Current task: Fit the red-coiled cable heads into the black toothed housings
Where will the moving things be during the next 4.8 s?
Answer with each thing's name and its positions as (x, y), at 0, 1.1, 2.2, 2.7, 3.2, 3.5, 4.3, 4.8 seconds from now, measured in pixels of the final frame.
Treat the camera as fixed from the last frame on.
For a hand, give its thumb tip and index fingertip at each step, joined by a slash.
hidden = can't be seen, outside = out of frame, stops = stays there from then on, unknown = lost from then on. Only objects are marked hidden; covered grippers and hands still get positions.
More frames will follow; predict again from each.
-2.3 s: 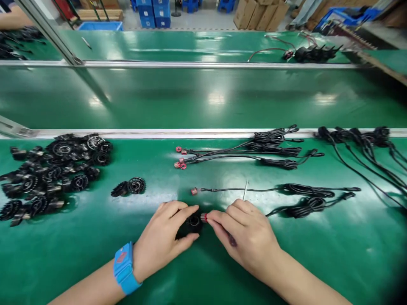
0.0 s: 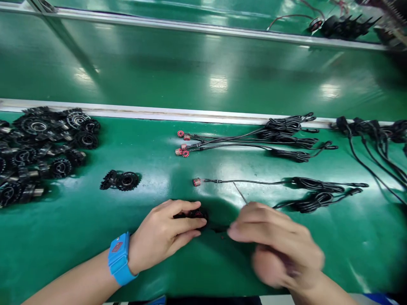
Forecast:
thin screwdriver with dark purple handle: (261, 227) (241, 237) (224, 200) (227, 209) (231, 213) (228, 212) (233, 216) (229, 215)
black toothed housing: (198, 218) (200, 218) (197, 235) stops
black cable with red-coiled head: (291, 181) (291, 181) (278, 183) (277, 183) (276, 183) (277, 184) (275, 186) (275, 187)
left hand: (196, 229)/(207, 223) (195, 231)/(192, 226) (188, 213)/(185, 201) (193, 219)/(184, 207) (195, 225)/(189, 216) (192, 214)/(192, 213) (189, 204)/(188, 223) (190, 206)/(184, 226)
right hand: (249, 268)/(230, 238) (215, 241)/(241, 253) (199, 204)/(197, 206) (206, 210)/(192, 203) (209, 213)/(203, 217) (192, 227)/(192, 205) (210, 223)/(195, 216) (203, 219)/(191, 216)

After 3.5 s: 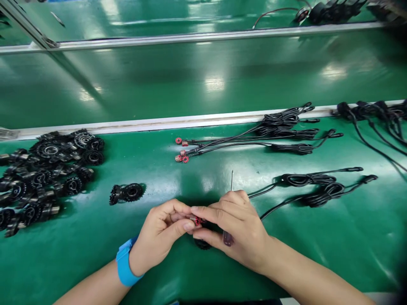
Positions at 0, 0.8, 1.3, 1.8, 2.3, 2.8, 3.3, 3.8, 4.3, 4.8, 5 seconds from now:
thin screwdriver with dark purple handle: (230, 213) (234, 218) (231, 217) (245, 193) (222, 209) (224, 211) (222, 212) (226, 216) (254, 212) (235, 210) (232, 210)
black toothed housing: (133, 192) (133, 192) (133, 192) (136, 191) (182, 209) (191, 207) (193, 211) (192, 212) (197, 210) stops
left hand: (195, 219)/(195, 218) (191, 210)/(193, 228) (192, 211)/(189, 231) (131, 199)/(144, 184) (187, 214)/(181, 201) (192, 223)/(193, 202) (191, 220)/(195, 203) (195, 221)/(199, 209) (194, 221)/(204, 212) (188, 224)/(205, 213) (189, 224)/(205, 213)
right hand: (196, 232)/(194, 210) (213, 226)/(197, 221) (206, 223)/(194, 221) (230, 193)/(225, 196) (198, 208)/(196, 210) (203, 211)/(196, 208) (206, 216)/(196, 208) (203, 216)/(197, 213) (298, 223)/(268, 232) (288, 197)/(250, 232) (251, 200)/(248, 232)

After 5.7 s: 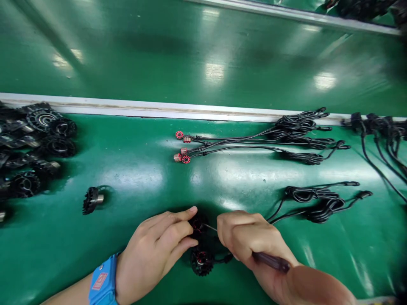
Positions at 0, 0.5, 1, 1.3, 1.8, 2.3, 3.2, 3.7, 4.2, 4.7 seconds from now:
thin screwdriver with dark purple handle: (248, 249) (282, 271) (330, 166) (320, 169) (287, 232) (271, 252) (271, 245) (268, 245) (286, 241) (305, 213)
black toothed housing: (198, 226) (197, 228) (195, 237) stops
black toothed housing: (92, 200) (92, 200) (92, 200) (92, 200) (92, 200) (92, 200) (92, 200) (92, 200) (92, 200) (135, 199)
black cable with red-coiled head: (282, 155) (282, 155) (285, 153) (280, 167) (306, 184) (314, 185) (313, 186) (312, 187) (314, 187) (316, 187)
left hand: (194, 240)/(190, 234) (198, 251)/(196, 220) (189, 168)/(183, 158) (193, 177)/(193, 178) (194, 215)/(188, 207) (207, 242)/(204, 229) (208, 227)/(207, 233) (205, 222)/(197, 242) (173, 223)/(173, 220) unknown

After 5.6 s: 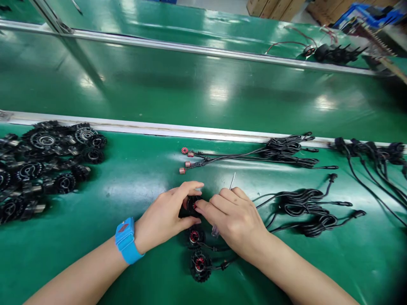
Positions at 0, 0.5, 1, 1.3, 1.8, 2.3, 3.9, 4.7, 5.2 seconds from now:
thin screwdriver with dark purple handle: (223, 208) (236, 215) (237, 200) (230, 206) (224, 205) (225, 210) outside outside outside
black toothed housing: (200, 266) (200, 266) (200, 266) (200, 266) (200, 266) (200, 266) (297, 214) (388, 164) (365, 163)
black toothed housing: (195, 237) (195, 237) (195, 237) (195, 237) (195, 237) (195, 237) (311, 203) hidden hidden
black cable with red-coiled head: (301, 226) (301, 226) (301, 226) (301, 226) (301, 226) (301, 226) outside outside hidden
black cable with red-coiled head: (283, 208) (283, 208) (283, 208) (283, 208) (283, 208) (283, 208) outside outside hidden
black cable with red-coiled head: (280, 194) (277, 193) (274, 188) (268, 184) (268, 185) (273, 188) outside outside hidden
left hand: (193, 219)/(204, 187) (194, 218)/(204, 207) (194, 218)/(205, 215) (195, 216)/(205, 214) (195, 219)/(197, 212) (194, 217)/(192, 205) (311, 230)/(327, 194) (368, 179)/outside (283, 229)/(297, 211)
right hand: (207, 206)/(199, 206) (208, 219)/(205, 207) (305, 188)/(245, 217) (262, 201)/(240, 224) (260, 195)/(236, 220) (264, 209)/(233, 223) (395, 238)/outside outside (391, 214)/(404, 191)

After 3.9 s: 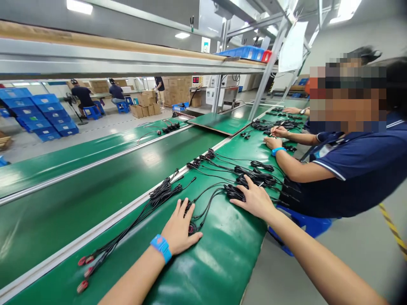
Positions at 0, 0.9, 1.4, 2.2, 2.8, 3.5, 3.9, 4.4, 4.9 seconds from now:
thin screwdriver with dark purple handle: (253, 191) (272, 179) (235, 187) (175, 196) (175, 196) hidden hidden hidden (186, 212)
black toothed housing: (192, 230) (207, 168) (202, 173) stops
black cable with red-coiled head: (230, 196) (250, 174) hidden hidden hidden hidden hidden hidden hidden
black cable with red-coiled head: (227, 188) (249, 168) hidden hidden hidden hidden hidden hidden hidden
black cable with red-coiled head: (232, 181) (249, 162) hidden hidden hidden hidden hidden hidden hidden
black cable with red-coiled head: (151, 208) (151, 208) (151, 208) (152, 211) (153, 210) (155, 209) (176, 233) (179, 231) (176, 233)
black cable with red-coiled head: hidden hidden (153, 203) (150, 207) (152, 206) (154, 205) (171, 226) stops
black cable with red-coiled head: hidden hidden (152, 199) (151, 202) (152, 201) (154, 201) (170, 220) (166, 221) (162, 220)
black cable with red-coiled head: hidden hidden (152, 195) (151, 198) (150, 198) (153, 197) (168, 217) (166, 216) (160, 215)
left hand: (201, 234)/(194, 205) (209, 178)/(209, 163) (182, 255)/(180, 233) (90, 238)/(90, 247) (107, 256)/(108, 251) (102, 231)/(99, 237) (106, 272)/(100, 292) (98, 277)/(97, 283) (92, 292)/(94, 299)
right hand: (232, 198)/(238, 187) (251, 178)/(260, 167) (216, 192)/(213, 178) (164, 198)/(162, 193) (164, 198)/(162, 195) (163, 208)/(157, 190) (185, 226)/(174, 208) (184, 209)/(179, 208) (169, 221)/(170, 219)

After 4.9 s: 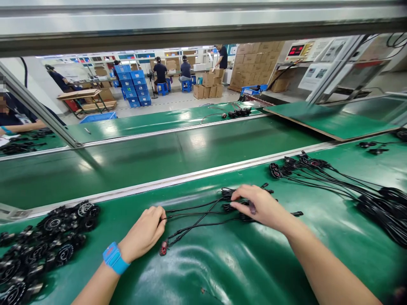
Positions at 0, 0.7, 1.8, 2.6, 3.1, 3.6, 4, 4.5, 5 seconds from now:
thin screwdriver with dark purple handle: (256, 203) (248, 201) (261, 188) (272, 201) (279, 210) (198, 252) (201, 264) (199, 267) (193, 261)
black cable with red-coiled head: (238, 217) (239, 219) (241, 219) (244, 229) (243, 226) (245, 236) (237, 235) (237, 235) (234, 233)
black cable with red-coiled head: (227, 207) (224, 209) (226, 208) (233, 223) (239, 221) (235, 224) stops
black cable with red-coiled head: (225, 198) (225, 197) (225, 197) (231, 214) (237, 211) stops
black cable with red-coiled head: (225, 192) (225, 192) (226, 185) (229, 206) (234, 201) (230, 201) stops
left hand: (166, 220)/(165, 225) (180, 251)/(165, 258) (161, 208)/(162, 204) (172, 269)/(169, 243) (176, 259)/(177, 254) (168, 267)/(171, 258) (170, 278)/(169, 272) (171, 276)/(171, 275) (169, 270)/(169, 279)
right hand: (233, 202)/(233, 201) (231, 200)/(232, 202) (245, 186)/(238, 181) (252, 232)/(237, 198) (260, 222)/(245, 196) (178, 256)/(179, 258) (180, 272)/(174, 262) (187, 271)/(177, 268) (172, 279)/(170, 252)

